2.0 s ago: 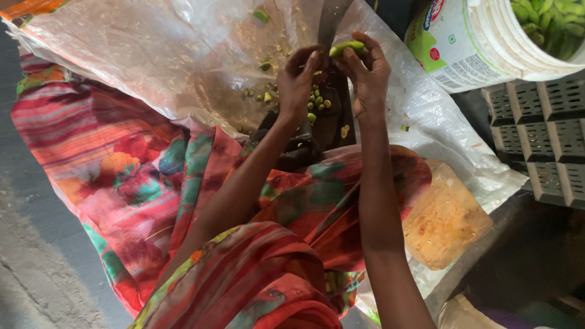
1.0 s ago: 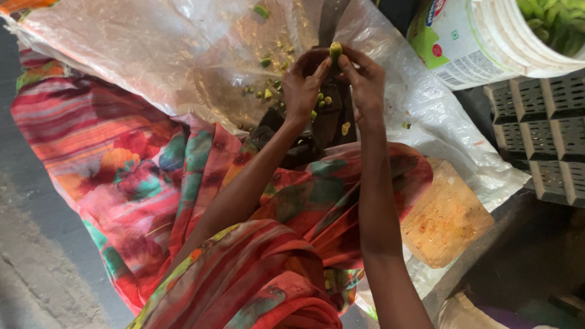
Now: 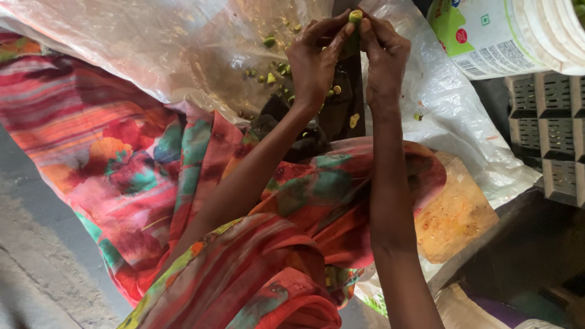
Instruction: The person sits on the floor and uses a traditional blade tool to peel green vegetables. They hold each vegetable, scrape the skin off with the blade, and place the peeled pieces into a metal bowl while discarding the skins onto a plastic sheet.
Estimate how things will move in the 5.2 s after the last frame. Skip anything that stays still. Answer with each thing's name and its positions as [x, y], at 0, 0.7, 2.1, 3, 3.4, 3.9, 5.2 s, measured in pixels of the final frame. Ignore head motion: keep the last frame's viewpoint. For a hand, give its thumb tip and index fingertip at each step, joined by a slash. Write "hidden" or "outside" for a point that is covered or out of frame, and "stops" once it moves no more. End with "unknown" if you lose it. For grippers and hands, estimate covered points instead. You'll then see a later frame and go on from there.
slender green ivy gourd: [354, 23] [330, 45] [344, 29] [322, 43] [316, 52] [342, 28] [338, 42]
left hand: [350, 31]/[347, 16] [325, 35]/[329, 38] [337, 33]/[336, 26] [322, 39]/[322, 41] [301, 34]/[317, 32] [327, 34]/[333, 24] [333, 42]/[335, 39]
right hand: [363, 24]/[358, 12] [340, 29]/[330, 33] [347, 35]/[350, 16] [342, 39]/[339, 37] [373, 36]/[368, 39] [344, 35]/[351, 17] [351, 39]/[342, 39]

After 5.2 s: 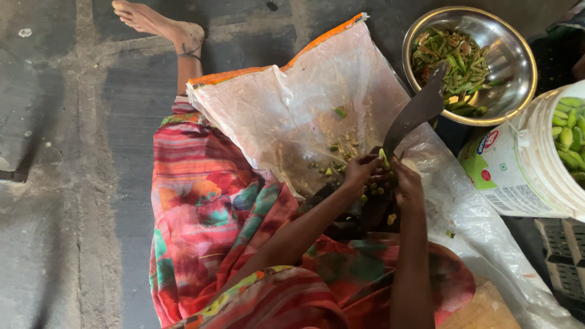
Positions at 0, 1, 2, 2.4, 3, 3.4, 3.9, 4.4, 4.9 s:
slender green ivy gourd: [383, 159] [395, 192] hidden hidden hidden hidden hidden hidden hidden
short green gourd piece: [340, 112] [340, 112] [344, 126] [359, 151] [396, 148] [394, 138] [386, 155] [389, 146] [395, 142]
left hand: [380, 157]/[381, 157] [350, 162]/[351, 157] [344, 129]/[343, 126] [356, 155]/[359, 147] [382, 151]/[381, 141] [389, 138]/[390, 135] [369, 154]/[367, 146] [384, 149]/[384, 142] [387, 145]/[388, 138]
right hand: [393, 159]/[386, 158] [407, 188]/[399, 184] [467, 173]/[469, 166] [433, 164]/[433, 160] [397, 155]/[403, 143] [398, 145]/[400, 134] [392, 153]/[389, 147] [392, 152]/[393, 143] [397, 145]/[397, 137]

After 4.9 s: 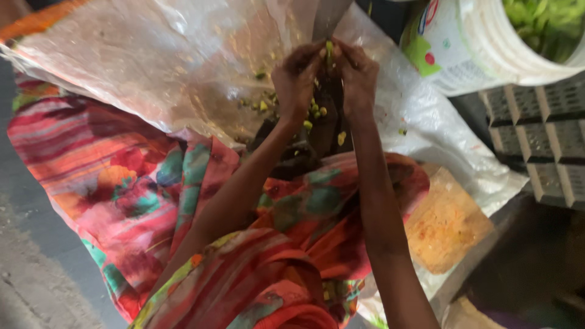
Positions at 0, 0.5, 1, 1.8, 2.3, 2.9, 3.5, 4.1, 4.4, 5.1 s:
short green gourd piece: [329, 49] [316, 72] [329, 58] [320, 65] [329, 88] [335, 79] [342, 69] [334, 79] [338, 92] hidden
left hand: [321, 55]/[320, 45] [309, 68]/[313, 64] [322, 60]/[322, 56] [312, 63]/[315, 61] [309, 71]/[314, 62] [308, 76]/[308, 59] [333, 71]/[335, 64] [325, 70]/[327, 67] [327, 84]/[327, 81] [310, 181]/[305, 170]
right hand: [333, 51]/[332, 39] [325, 61]/[317, 58] [326, 65]/[330, 46] [323, 60]/[318, 52] [346, 64]/[342, 68] [321, 99]/[318, 92] [347, 72]/[347, 59] [341, 70]/[337, 63] [346, 82]/[339, 81] outside

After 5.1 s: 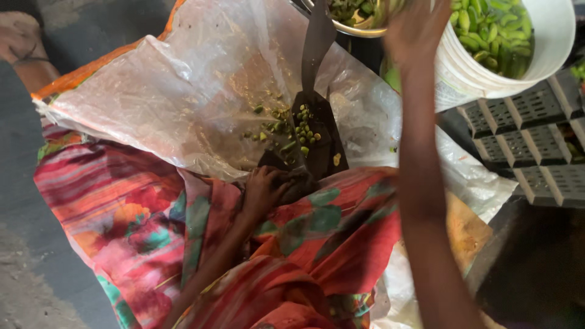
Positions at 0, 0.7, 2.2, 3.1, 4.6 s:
handful of green ivy gourds: hidden hidden [447, 88] [249, 106] [249, 106]
left hand: [287, 185]/[282, 174] [288, 180]/[287, 174] [291, 173]/[287, 167] [290, 172]/[286, 166] [318, 86]/[317, 71]
right hand: [424, 8]/[417, 3] [476, 74]/[483, 56] [446, 92]/[450, 62] [277, 99]/[271, 89] [336, 91]/[337, 73]

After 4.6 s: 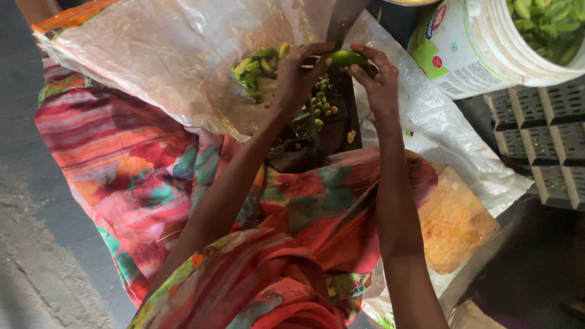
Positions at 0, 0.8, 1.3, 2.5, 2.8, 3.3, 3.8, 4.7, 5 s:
plump green ivy gourd: [346, 58] [342, 67] [348, 57] [339, 57] [337, 58] [334, 63] [322, 83] [334, 58] [335, 54]
left hand: [332, 59]/[333, 43] [281, 78]/[275, 73] [329, 61]/[331, 54] [333, 62]/[331, 47] [328, 59]/[327, 45] [325, 59]/[324, 47] [314, 73]/[317, 74] [326, 54]/[327, 48] [331, 56]/[330, 45]
right hand: [351, 68]/[354, 48] [344, 71]/[348, 63] [348, 65]/[355, 50] [344, 56]/[343, 40] [347, 52]/[340, 38] [341, 53]/[339, 40] [341, 59]/[328, 59] [338, 59]/[338, 45] [341, 52]/[343, 41]

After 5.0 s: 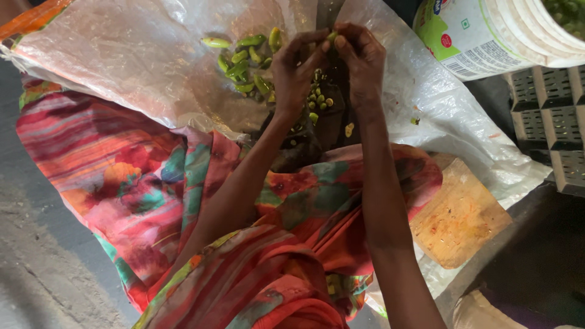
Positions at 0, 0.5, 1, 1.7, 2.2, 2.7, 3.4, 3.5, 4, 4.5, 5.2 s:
plump green ivy gourd: [331, 40] [320, 54] [348, 78] [331, 37] [337, 31] [347, 82] hidden hidden hidden hidden hidden
dark green ivy gourd: hidden hidden hidden hidden hidden hidden [231, 76] [231, 75] [254, 89] [345, 59] [341, 44]
left hand: [327, 43]/[325, 30] [311, 45]/[312, 40] [294, 57]/[307, 45] [323, 40]/[322, 28] [324, 35]/[327, 26] [345, 98]/[343, 91] [234, 86]/[219, 70] [238, 84]/[224, 65] [271, 87]/[269, 75] [299, 78]/[297, 63] [311, 49]/[312, 44]
right hand: [338, 37]/[340, 24] [322, 41]/[318, 36] [355, 54]/[349, 55] [335, 45]/[336, 24] [349, 33]/[347, 20] [355, 73]/[347, 68] outside [485, 31]/[470, 14] [382, 58]/[381, 49] [342, 67]/[347, 49] [340, 40]/[343, 32]

